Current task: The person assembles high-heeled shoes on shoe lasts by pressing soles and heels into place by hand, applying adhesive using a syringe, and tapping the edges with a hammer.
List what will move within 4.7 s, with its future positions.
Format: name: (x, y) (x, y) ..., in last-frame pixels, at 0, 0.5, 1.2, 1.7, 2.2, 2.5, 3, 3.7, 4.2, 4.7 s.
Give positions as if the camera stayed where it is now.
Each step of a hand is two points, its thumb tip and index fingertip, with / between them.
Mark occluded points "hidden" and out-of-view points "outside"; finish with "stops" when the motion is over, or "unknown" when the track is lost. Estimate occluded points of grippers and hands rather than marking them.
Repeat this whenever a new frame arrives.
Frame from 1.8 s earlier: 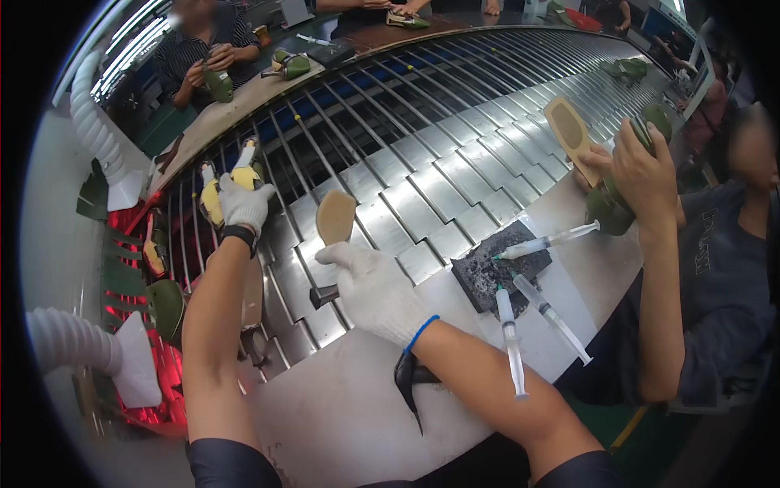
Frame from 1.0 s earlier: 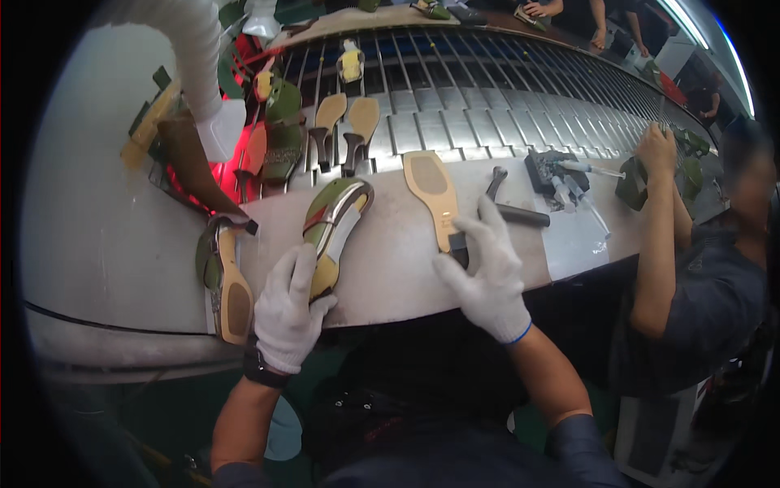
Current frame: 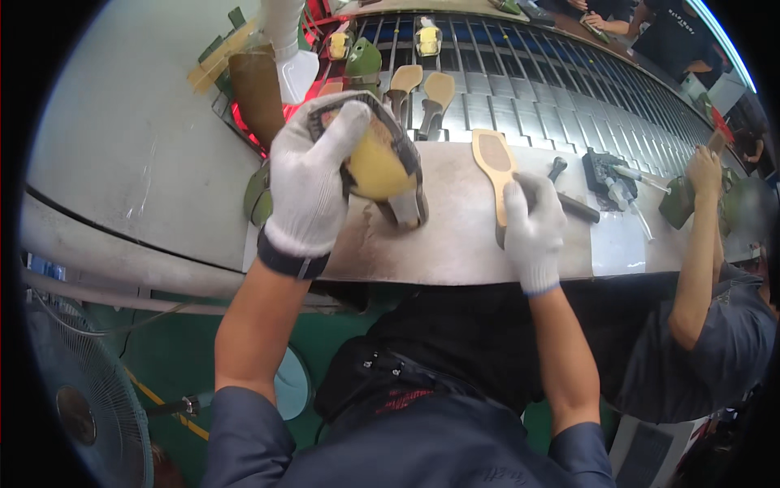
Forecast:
green shoe last with silver sandal upper: (378, 161) (424, 211) (439, 197) (428, 195) (413, 187) (417, 188) (411, 189) (400, 204) (410, 217) (409, 220)
tan sole with silver high heel: (498, 173) (485, 157) (485, 157) (485, 157) (485, 157) (488, 174) (501, 295) (416, 247) (388, 240) (390, 240)
left hand: (349, 105)/(356, 97) (423, 148)/(429, 129) (381, 142)/(432, 138) (409, 150)/(425, 125) (364, 121)/(377, 92) (371, 124)/(384, 98) (392, 121)/(402, 95) (416, 252)/(447, 174) (441, 294)/(449, 193) (431, 271)/(451, 194)
right hand: (512, 183)/(511, 188) (464, 194)/(436, 188) (483, 157)/(452, 175) (461, 160)/(451, 180) (524, 156)/(493, 191) (504, 178)/(509, 177) (518, 306)/(502, 300) (443, 292)/(421, 291) (437, 303)/(416, 304) (439, 305)/(420, 305)

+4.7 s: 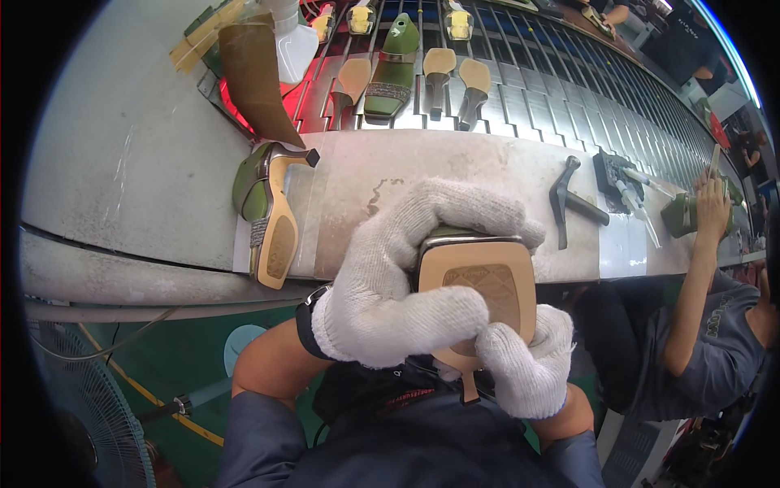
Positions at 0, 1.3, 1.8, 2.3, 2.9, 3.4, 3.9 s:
green shoe last with silver sandal upper: (457, 237) (473, 246) (487, 214) (468, 275) (444, 282) (447, 217) (449, 214)
tan sole with silver high heel: (480, 290) (543, 265) (535, 257) (458, 323) (430, 335) (445, 277) (469, 266)
left hand: (493, 305)/(497, 204) (508, 152)/(533, 141) (505, 221)/(536, 149) (411, 247)/(455, 236) (412, 272)/(402, 249) (402, 270)/(409, 232) (421, 263)/(432, 229)
right hand: (473, 323)/(447, 320) (542, 241)/(501, 246) (541, 252)/(505, 253) (468, 345)/(457, 335) (418, 356)/(434, 346) (475, 269)/(483, 257) (479, 251)/(483, 236)

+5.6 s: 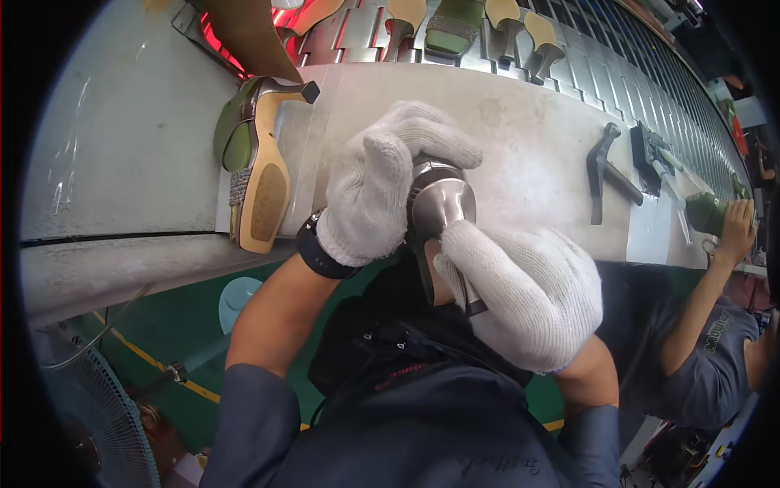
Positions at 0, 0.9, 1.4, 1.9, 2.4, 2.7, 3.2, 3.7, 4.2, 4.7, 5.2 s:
green shoe last with silver sandal upper: (433, 171) (479, 204) (468, 213) (475, 219) (477, 225) (480, 227) (484, 228) (492, 218) (491, 216) (494, 177) (501, 185)
tan sole with silver high heel: (441, 232) (451, 218) (499, 210) (506, 220) (509, 218) (513, 219) (516, 229) (526, 215) (522, 185) (498, 218) (486, 229)
left hand: (385, 130)/(464, 156) (431, 82)/(453, 90) (483, 68)/(508, 79) (506, 74)/(523, 95) (501, 102)/(515, 81) (508, 106)/(522, 76) (503, 117)/(523, 73) (542, 120)/(527, 107) (543, 127)/(529, 105) (469, 230)/(445, 165) (474, 258)/(462, 179)
right hand: (472, 286)/(450, 226) (483, 148)/(476, 125) (508, 123)/(519, 117) (508, 130)/(519, 115) (488, 166)/(504, 148) (494, 179)/(505, 137) (488, 189)/(507, 133) (511, 164)/(512, 144) (503, 196)/(510, 147) (526, 217)/(543, 145) (521, 216)/(532, 160)

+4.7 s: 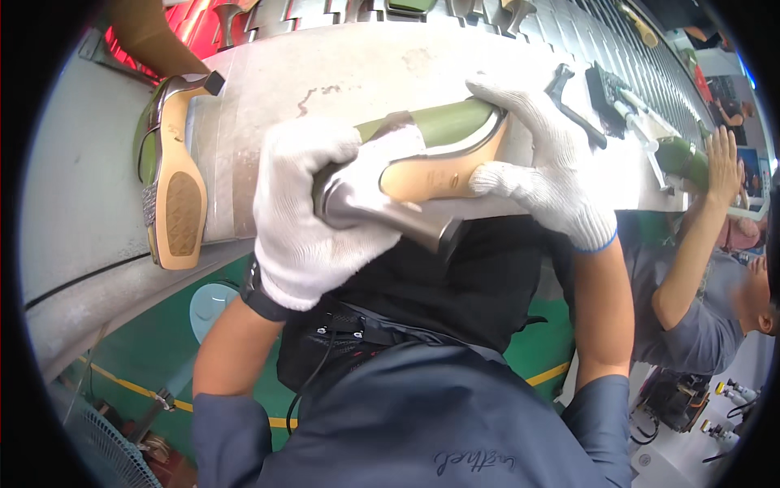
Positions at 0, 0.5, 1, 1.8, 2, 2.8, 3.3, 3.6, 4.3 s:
green shoe last with silver sandal upper: (420, 132) (432, 141) (434, 132) (452, 264) (453, 263) (465, 137) (468, 138) (465, 137) (498, 139)
tan sole with silver high heel: (433, 179) (420, 195) (445, 182) (491, 278) (492, 277) (472, 192) (485, 178) (482, 178) (513, 161)
black cobbler's hammer: (569, 107) (569, 107) (569, 107) (569, 107) (569, 107) (569, 107) (569, 107) (569, 107) (548, 178)
left hand: (400, 199)/(353, 128) (412, 230)/(379, 141) (427, 231)/(383, 143) (465, 297)/(447, 243) (467, 300)/(449, 243) (449, 187)/(454, 94) (456, 179)/(455, 94) (464, 167)/(447, 109) (498, 178)/(529, 84)
right hand: (467, 173)/(479, 88) (462, 173)/(468, 107) (493, 194)/(514, 165) (474, 296)/(443, 272) (470, 296)/(444, 272) (449, 229)/(442, 205) (525, 162)/(520, 94) (562, 122)/(556, 75) (559, 163)/(558, 135)

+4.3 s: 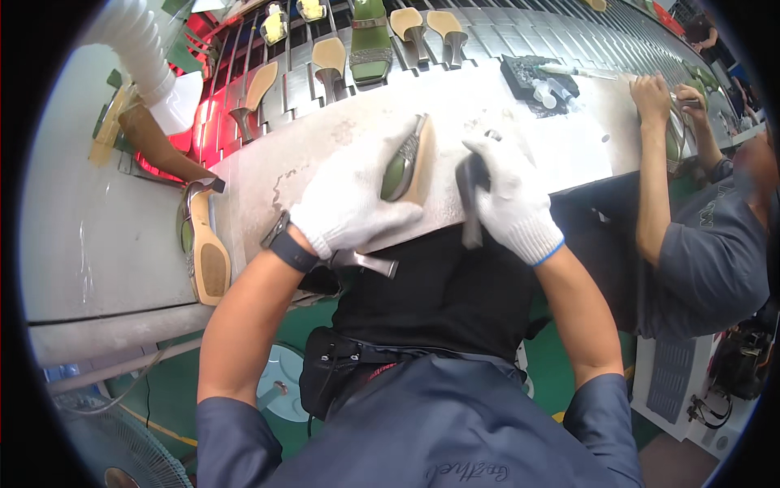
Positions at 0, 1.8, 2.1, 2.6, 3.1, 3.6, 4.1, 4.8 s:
green shoe last with silver sandal upper: (397, 173) (409, 187) (410, 186) (415, 184) (386, 185) (388, 182) (385, 185) (399, 167)
tan sole with silver high heel: (418, 185) (421, 203) (429, 163) (423, 196) (371, 227) (379, 215) (419, 184) (417, 174)
black cobbler's hammer: (473, 185) (501, 138) (482, 191) (405, 271) (402, 278) (398, 270) (474, 208) (490, 135)
left hand: (412, 203)/(407, 117) (404, 229)/(406, 146) (411, 218)/(407, 131) (398, 216)/(410, 133) (364, 188)/(374, 159) (370, 186)/(377, 158) (393, 198)/(384, 144) (407, 192)/(389, 127)
right hand: (481, 167)/(468, 143) (462, 154)/(442, 129) (439, 200)/(429, 166) (383, 254)/(391, 227) (378, 265)/(376, 234) (373, 279)/(366, 242) (430, 212)/(422, 179) (452, 116)/(447, 117)

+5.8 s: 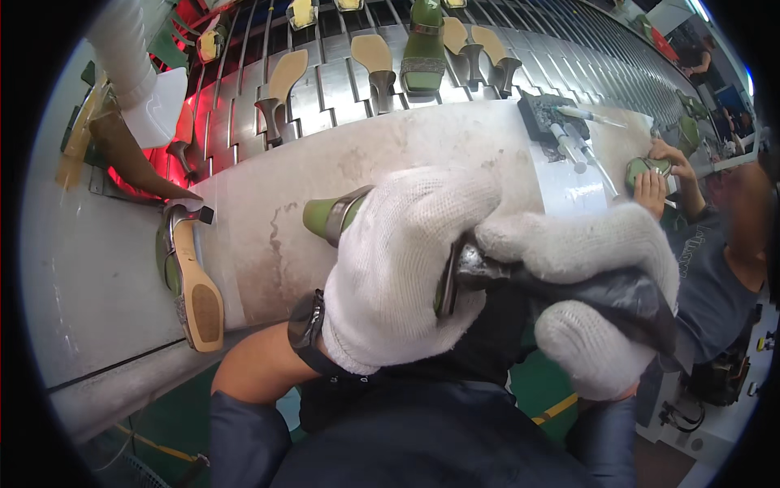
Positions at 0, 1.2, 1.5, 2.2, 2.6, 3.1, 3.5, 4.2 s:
green shoe last with silver sandal upper: (347, 220) (331, 233) (331, 234) (335, 238) (337, 238) (342, 243) (358, 253) (355, 257)
tan sole with silver high heel: (457, 281) (362, 219) (364, 222) (378, 234) (371, 234) (376, 233) (380, 236) (379, 243)
black cobbler's hammer: (585, 293) (472, 276) (466, 318) (494, 324) (461, 278) (441, 185) (426, 170) (390, 156)
left hand: (479, 272)/(487, 183) (386, 282)/(386, 260) (386, 289)/(388, 265) (395, 289)/(377, 255) (384, 285)/(378, 269) (396, 285)/(388, 289) (364, 290)/(346, 222) (364, 286)/(334, 193)
right hand: (525, 361)/(545, 251) (429, 303)/(423, 264) (421, 339)/(419, 309) (475, 341)/(471, 293) (426, 293)/(437, 266) (404, 225)/(404, 219) (428, 116)/(405, 141) (372, 117)/(367, 142)

